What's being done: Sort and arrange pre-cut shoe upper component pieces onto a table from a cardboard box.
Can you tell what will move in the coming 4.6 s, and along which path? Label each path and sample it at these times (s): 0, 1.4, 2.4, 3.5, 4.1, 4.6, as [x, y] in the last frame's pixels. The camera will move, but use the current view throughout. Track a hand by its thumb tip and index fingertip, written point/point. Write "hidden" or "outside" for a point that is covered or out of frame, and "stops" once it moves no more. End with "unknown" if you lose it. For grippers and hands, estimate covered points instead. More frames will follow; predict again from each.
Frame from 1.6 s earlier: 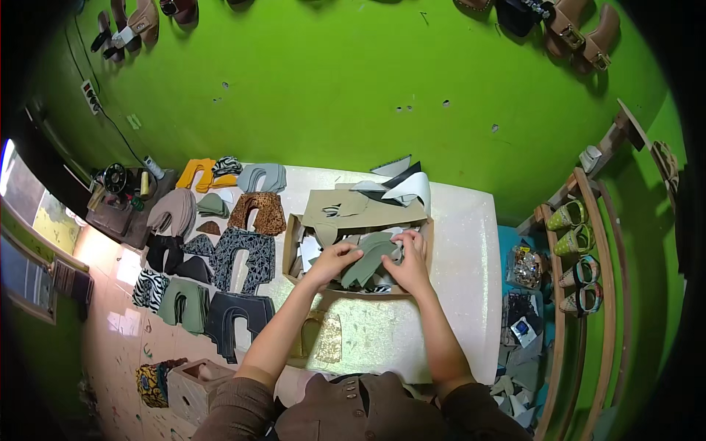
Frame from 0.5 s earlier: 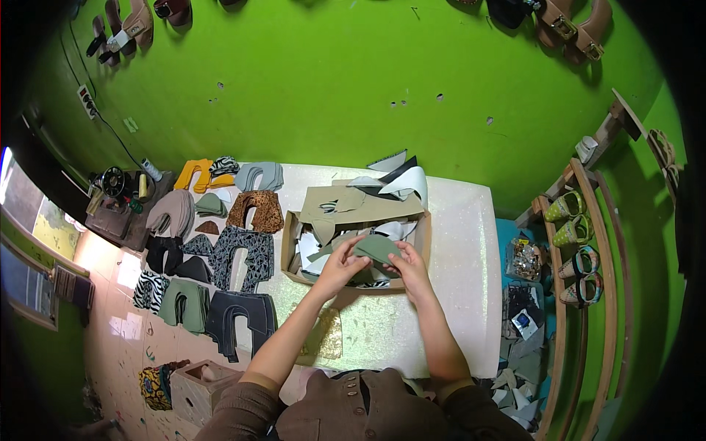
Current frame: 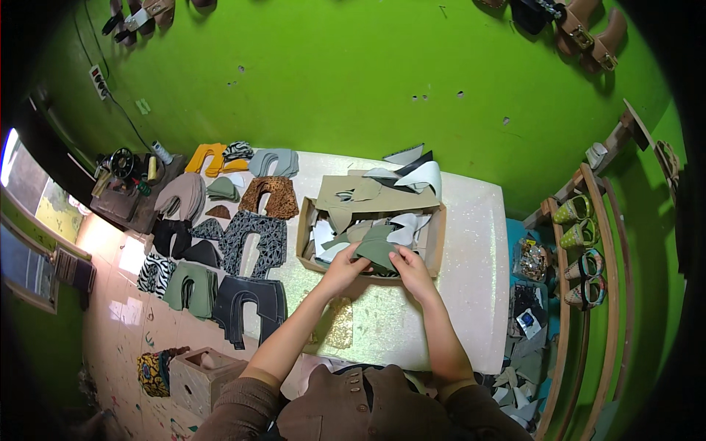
olive green half-moon pieces: [376, 252] [227, 189] [221, 187] stops
olive green half-moon pieces: hidden hidden hidden [364, 231] [345, 230] [341, 228]
left hand: [371, 257]/[374, 244] [220, 190]/[220, 185] [312, 229]/[329, 217] [356, 235]/[362, 229] [331, 233]/[339, 227] [328, 232]/[336, 225]
right hand: [391, 252]/[384, 249] [239, 188]/[241, 182] [369, 239]/[367, 231] [375, 231]/[374, 224] [379, 241]/[372, 231] [384, 233]/[382, 227]

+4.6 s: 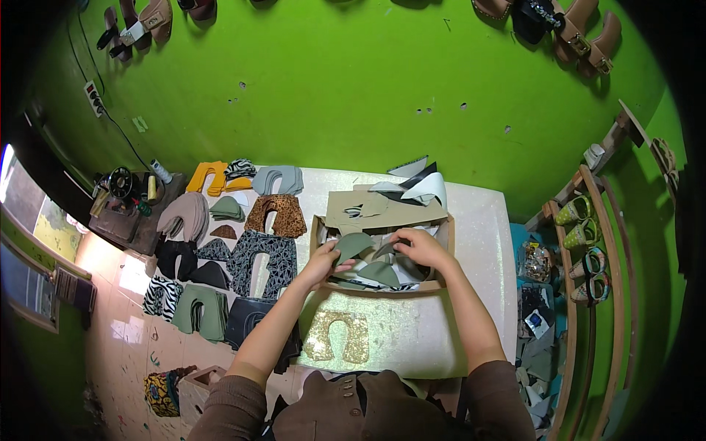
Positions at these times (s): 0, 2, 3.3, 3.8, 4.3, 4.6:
olive green half-moon pieces: [352, 245] [309, 264] [227, 206] stops
left hand: [339, 250]/[346, 242] [317, 268]/[323, 265] [222, 212]/[225, 204] [238, 227]/[240, 219] [325, 254]/[328, 245] [361, 256]/[362, 249]
right hand: [395, 248]/[393, 242] [317, 252]/[314, 238] [241, 215]/[238, 201] [246, 240]/[240, 217] [341, 262]/[332, 239] [383, 257]/[374, 240]

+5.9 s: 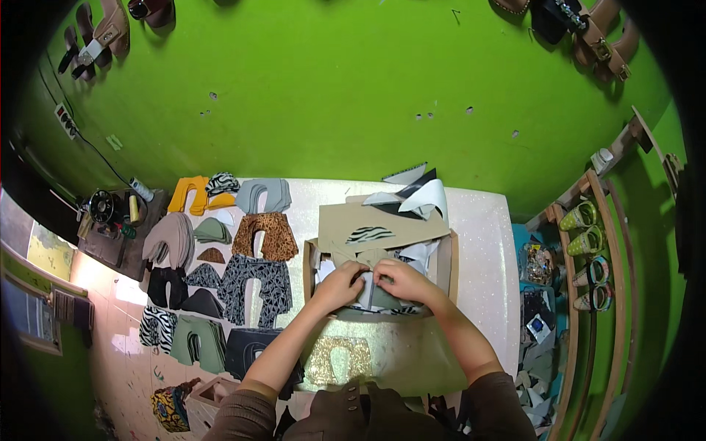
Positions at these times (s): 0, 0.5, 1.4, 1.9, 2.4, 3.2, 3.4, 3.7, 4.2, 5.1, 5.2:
zebra-print half-moon pieces: hidden hidden hidden [369, 282] [367, 281] [357, 317] [357, 323] [356, 316] [279, 271] [219, 182] [223, 182]
left hand: [362, 278]/[364, 267] [367, 280]/[366, 268] [349, 281]/[345, 269] [378, 295]/[369, 273] [370, 300]/[363, 272] [351, 317]/[351, 294] [351, 321]/[352, 305] [346, 320]/[345, 307] [271, 272]/[272, 261] [218, 195]/[215, 185] [220, 191]/[217, 180]
right hand: [382, 282]/[382, 277] [394, 276]/[399, 263] [379, 279]/[371, 274] [383, 279]/[376, 270] [375, 291]/[373, 274] [369, 317]/[361, 302] [371, 325]/[365, 308] [372, 320]/[367, 302] [297, 281]/[291, 257] [232, 189]/[230, 180] [234, 184]/[232, 176]

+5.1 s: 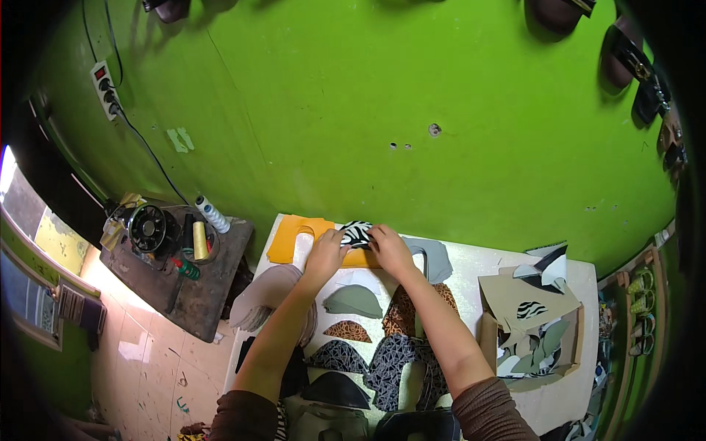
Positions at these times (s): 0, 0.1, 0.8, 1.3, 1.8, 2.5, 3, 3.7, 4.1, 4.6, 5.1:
left hand: [347, 247]/[343, 233] [348, 241]/[343, 226] [359, 247]/[357, 224] [352, 246]/[351, 226] [395, 294]/[397, 277] [506, 343]/[506, 332] [510, 359]/[507, 340] [512, 347]/[511, 340] [519, 351]/[518, 348] [516, 351]/[516, 349] [515, 346]/[518, 343]
right hand: [373, 244]/[370, 232] [373, 237]/[369, 226] [369, 244]/[373, 225] [371, 250]/[370, 233] [417, 295]/[417, 283] [530, 324]/[525, 317] [498, 330]/[496, 331] [544, 331]/[542, 323] [545, 323]/[550, 313] [539, 321]/[544, 311] [565, 327]/[563, 319]

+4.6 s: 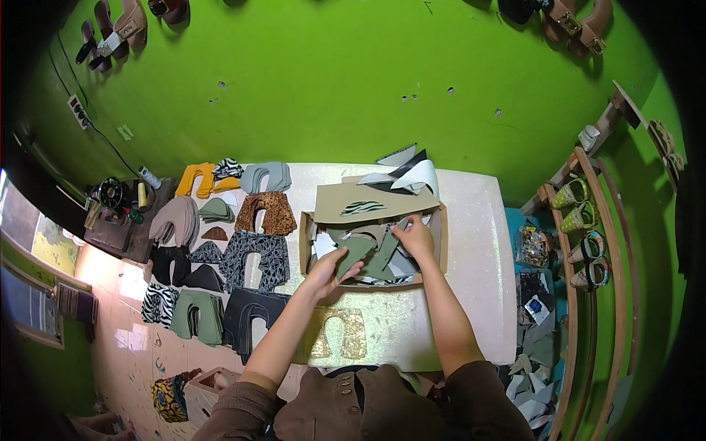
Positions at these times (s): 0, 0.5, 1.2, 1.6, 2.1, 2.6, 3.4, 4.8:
olive green half-moon pieces: [354, 252] [353, 251] [360, 258] [357, 267] [322, 275] [250, 253] [220, 205] [217, 207]
left hand: [345, 247]/[357, 251] [339, 241]/[356, 244] [338, 243]/[364, 248] [346, 254]/[366, 260] [320, 263]/[334, 268] [248, 259]/[257, 254] [216, 208]/[219, 204] [290, 286]/[289, 268]
right hand: [397, 228]/[409, 220] [407, 224]/[409, 218] [378, 251]/[375, 243] [379, 257]/[380, 241] [339, 266]/[338, 255] [270, 253]/[269, 242] [239, 210]/[239, 200] [292, 281]/[293, 269]

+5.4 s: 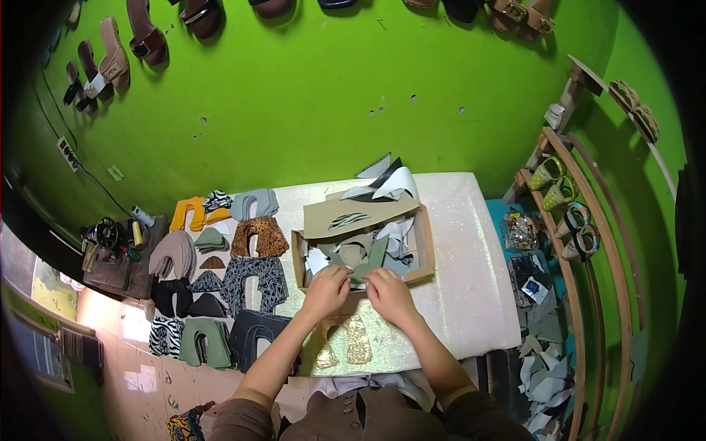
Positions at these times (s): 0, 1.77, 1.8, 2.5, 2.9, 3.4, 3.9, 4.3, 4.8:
bunch of gray fabric scraps: hidden [361, 210] [359, 211] [354, 249] [353, 244] [355, 237] [342, 245] stops
white fabric piece: hidden hidden hidden hidden hidden [370, 272] [367, 257] stops
left hand: [348, 281]/[351, 273] [335, 250]/[332, 242] [335, 250]/[332, 242] [337, 257]/[336, 251] [350, 266]/[343, 254] [355, 260]/[345, 244] [372, 280]/[349, 239] [361, 272]/[362, 253] [363, 260]/[370, 255]
right hand: [372, 284]/[369, 277] [390, 256]/[384, 241] [387, 258]/[382, 241] [366, 278]/[363, 260] [365, 256]/[369, 253] [372, 256]/[370, 255] [383, 249]/[386, 250] [383, 249]/[380, 249] [370, 256]/[368, 255]

